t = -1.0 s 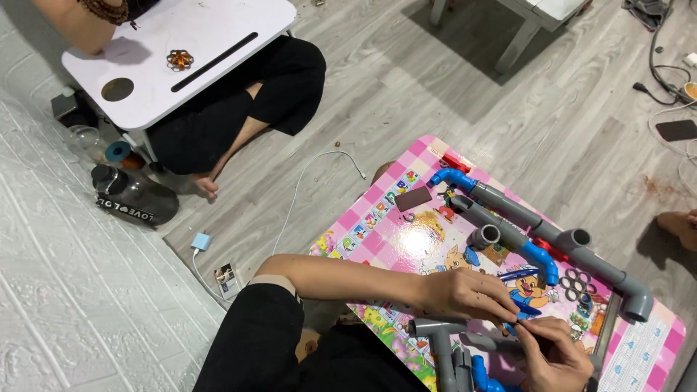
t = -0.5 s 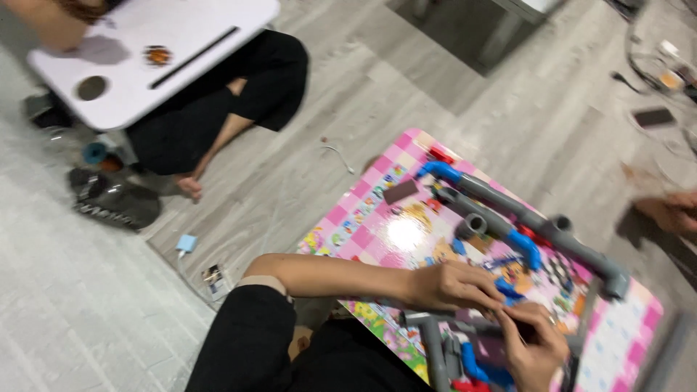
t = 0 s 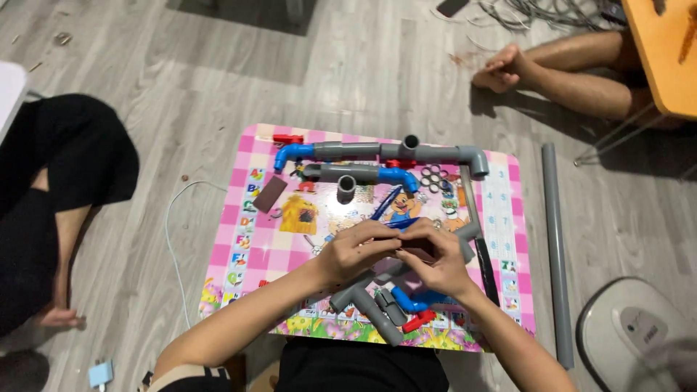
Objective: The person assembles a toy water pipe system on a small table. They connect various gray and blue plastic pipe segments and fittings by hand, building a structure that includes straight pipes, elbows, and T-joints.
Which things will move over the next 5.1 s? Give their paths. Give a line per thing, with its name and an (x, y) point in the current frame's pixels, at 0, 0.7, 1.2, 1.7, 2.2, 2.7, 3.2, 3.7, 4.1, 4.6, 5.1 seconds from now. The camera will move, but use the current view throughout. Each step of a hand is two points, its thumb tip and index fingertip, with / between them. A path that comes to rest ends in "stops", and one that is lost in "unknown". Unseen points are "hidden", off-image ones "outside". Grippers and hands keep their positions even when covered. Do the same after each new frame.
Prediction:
rolled brown sandpaper: (412, 246) (380, 249) (374, 243) (377, 242) (373, 239) (407, 243) (379, 247) (404, 236) (389, 248) (407, 242) (374, 239)
left hand: (394, 249)/(401, 240) (397, 251)/(391, 242) (380, 234)/(376, 241) (391, 247)/(392, 233) (385, 245)/(387, 236) (389, 243)/(400, 238) (391, 250)/(391, 242) (391, 245)/(397, 235) (393, 251)/(397, 238) (391, 242)/(401, 236) (392, 245)/(393, 235)
right hand: (395, 252)/(399, 239) (397, 245)/(395, 245) (397, 251)/(391, 246) (399, 245)/(394, 237) (402, 244)/(396, 239) (402, 255)/(399, 236) (396, 249)/(399, 247) (401, 248)/(402, 219) (404, 243)/(400, 240) (402, 255)/(401, 232) (417, 250)/(405, 245)

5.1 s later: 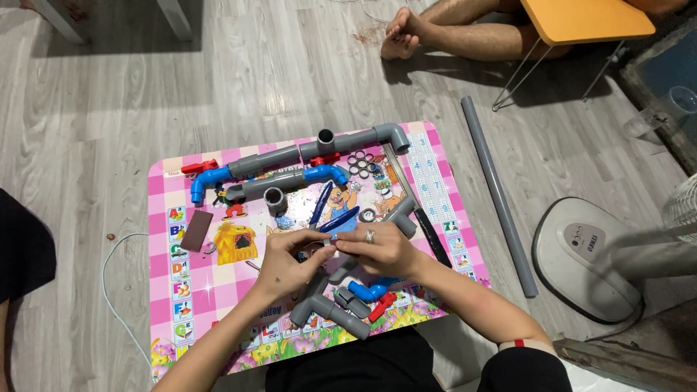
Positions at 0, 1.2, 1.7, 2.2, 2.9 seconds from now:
rolled brown sandpaper: (317, 246) (319, 252) (332, 227) (319, 225) (319, 225)
left hand: (331, 248)/(330, 238) (328, 255)/(331, 256) (325, 239)/(322, 223) (190, 230)/(181, 205) (136, 261)/(140, 260)
right hand: (350, 248)/(339, 246) (340, 254)/(340, 252) (356, 221)/(352, 202) (461, 174)/(456, 168) (457, 208)/(448, 207)

